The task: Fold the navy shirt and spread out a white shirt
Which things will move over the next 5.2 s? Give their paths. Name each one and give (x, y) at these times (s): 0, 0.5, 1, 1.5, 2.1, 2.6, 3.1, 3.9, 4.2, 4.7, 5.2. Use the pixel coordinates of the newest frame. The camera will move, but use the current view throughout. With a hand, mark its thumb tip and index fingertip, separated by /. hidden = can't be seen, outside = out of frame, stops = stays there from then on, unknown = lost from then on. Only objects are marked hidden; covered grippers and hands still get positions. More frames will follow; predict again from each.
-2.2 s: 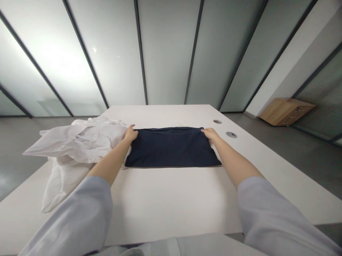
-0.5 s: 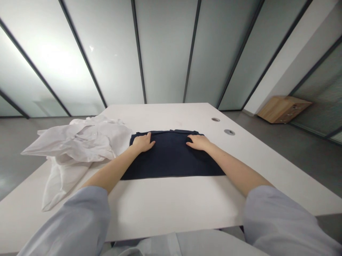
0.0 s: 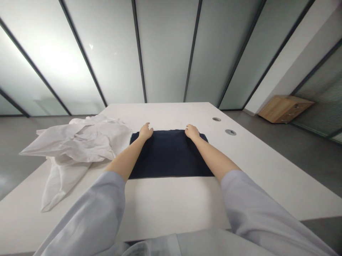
navy shirt: (170, 154) (170, 153) (170, 154) (170, 143) (170, 137) (170, 139) (170, 139) (171, 141) (171, 143) (171, 144) (171, 148)
left hand: (151, 129)/(150, 126) (163, 138)/(159, 133) (160, 141)/(156, 136) (164, 136)/(158, 128) (159, 141)/(152, 135) (157, 143)/(151, 138) (156, 142)/(154, 137) (176, 150)/(169, 150) (164, 140)/(162, 144) (156, 142)/(155, 137) (156, 140)/(144, 138)
right hand: (186, 129)/(185, 128) (175, 135)/(178, 132) (185, 134)/(188, 130) (167, 139)/(171, 133) (172, 136)/(174, 131) (191, 134)/(193, 130) (173, 153)/(166, 144) (174, 138)/(172, 136) (180, 133)/(177, 133) (186, 135)/(187, 132) (185, 134)/(183, 133)

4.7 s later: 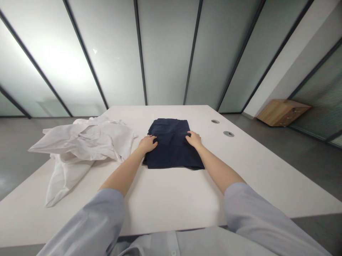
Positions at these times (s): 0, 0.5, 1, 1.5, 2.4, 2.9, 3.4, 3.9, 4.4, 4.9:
navy shirt: (172, 144) (172, 149) (172, 149) (170, 149) (170, 150) (170, 140) (170, 119) (168, 133) stops
left hand: (157, 142)/(156, 138) (157, 141)/(146, 138) (155, 138)/(151, 132) (152, 136)/(152, 128) (152, 143)/(154, 134) (149, 130)/(151, 127) (152, 110)/(152, 105) (150, 145)/(154, 138) (151, 140)/(150, 139) (151, 140)/(150, 138)
right hand: (187, 136)/(187, 133) (185, 135)/(184, 134) (186, 135)/(184, 135) (186, 134)/(185, 133) (188, 139)/(182, 133) (191, 126)/(187, 124) (192, 108)/(190, 106) (189, 144)/(185, 140) (188, 139)/(186, 141) (187, 139)/(185, 140)

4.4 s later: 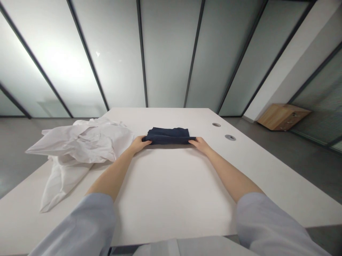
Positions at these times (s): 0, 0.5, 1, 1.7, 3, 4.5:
navy shirt: (169, 137) (169, 137) (169, 138) (168, 140) (164, 139) (231, 133)
left hand: (151, 143)/(151, 142) (152, 143)/(151, 140) (151, 141)/(152, 139) (147, 137)/(146, 142) (146, 140)/(142, 131) (149, 143)/(148, 140)
right hand: (189, 143)/(187, 144) (188, 142)/(186, 143) (189, 140)/(187, 142) (188, 138)/(190, 144) (174, 151)/(174, 140) (224, 134)/(228, 133)

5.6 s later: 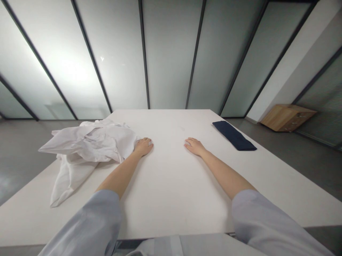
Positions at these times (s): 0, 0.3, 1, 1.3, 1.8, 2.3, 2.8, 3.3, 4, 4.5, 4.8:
white shirt: (94, 142) (94, 142) (101, 143) (100, 143) (111, 131) (178, 140) (176, 141) (173, 146) (177, 148) (179, 143) (179, 147)
left hand: (152, 144)/(151, 141) (152, 145)/(151, 141) (116, 127)/(113, 126) (112, 128)/(111, 130) (129, 109)/(135, 114) (172, 146)/(168, 148) (157, 141)/(152, 133) (141, 132)/(145, 131) (154, 139)/(146, 131) (171, 152)/(169, 142) (164, 146)/(167, 146)
right hand: (185, 145)/(184, 141) (185, 145)/(184, 141) (185, 145)/(185, 141) (185, 145)/(185, 141) (185, 144)/(185, 141) (200, 134)/(199, 126) (183, 144)/(184, 142) (182, 147)/(182, 143) (184, 140)/(186, 145) (181, 145)/(182, 135) (180, 142)/(181, 133)

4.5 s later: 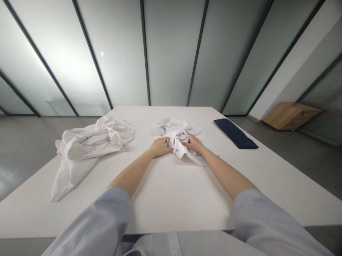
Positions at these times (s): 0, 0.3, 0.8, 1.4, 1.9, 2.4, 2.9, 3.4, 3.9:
white shirt: (179, 141) (179, 144) (184, 148) (179, 140) (173, 140) (173, 139) (174, 138) (176, 140) (179, 142)
left hand: (172, 149)/(170, 139) (165, 143)/(167, 143) (176, 140)/(175, 131) (173, 149)/(173, 145) (164, 140)/(166, 138) (158, 132)/(160, 135) (163, 144)/(170, 139) (165, 144)/(169, 139) (156, 137)/(159, 135)
right hand: (181, 142)/(182, 133) (181, 139)/(182, 131) (187, 130)/(183, 131) (181, 139)/(180, 137) (182, 136)/(179, 140) (186, 134)/(187, 130) (186, 136)/(184, 131) (188, 134)/(184, 137) (216, 131)/(214, 131)

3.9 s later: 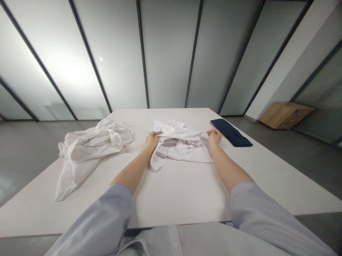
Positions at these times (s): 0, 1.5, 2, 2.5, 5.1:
white shirt: (178, 142) (174, 143) (170, 145) (175, 136) (171, 143)
left hand: (156, 138)/(159, 136) (162, 143)/(162, 135) (136, 131)/(141, 133) (136, 133)/(132, 129) (165, 146)/(159, 138)
right hand: (212, 131)/(211, 130) (182, 140)/(179, 141) (181, 145)/(180, 143) (201, 130)/(201, 127) unknown

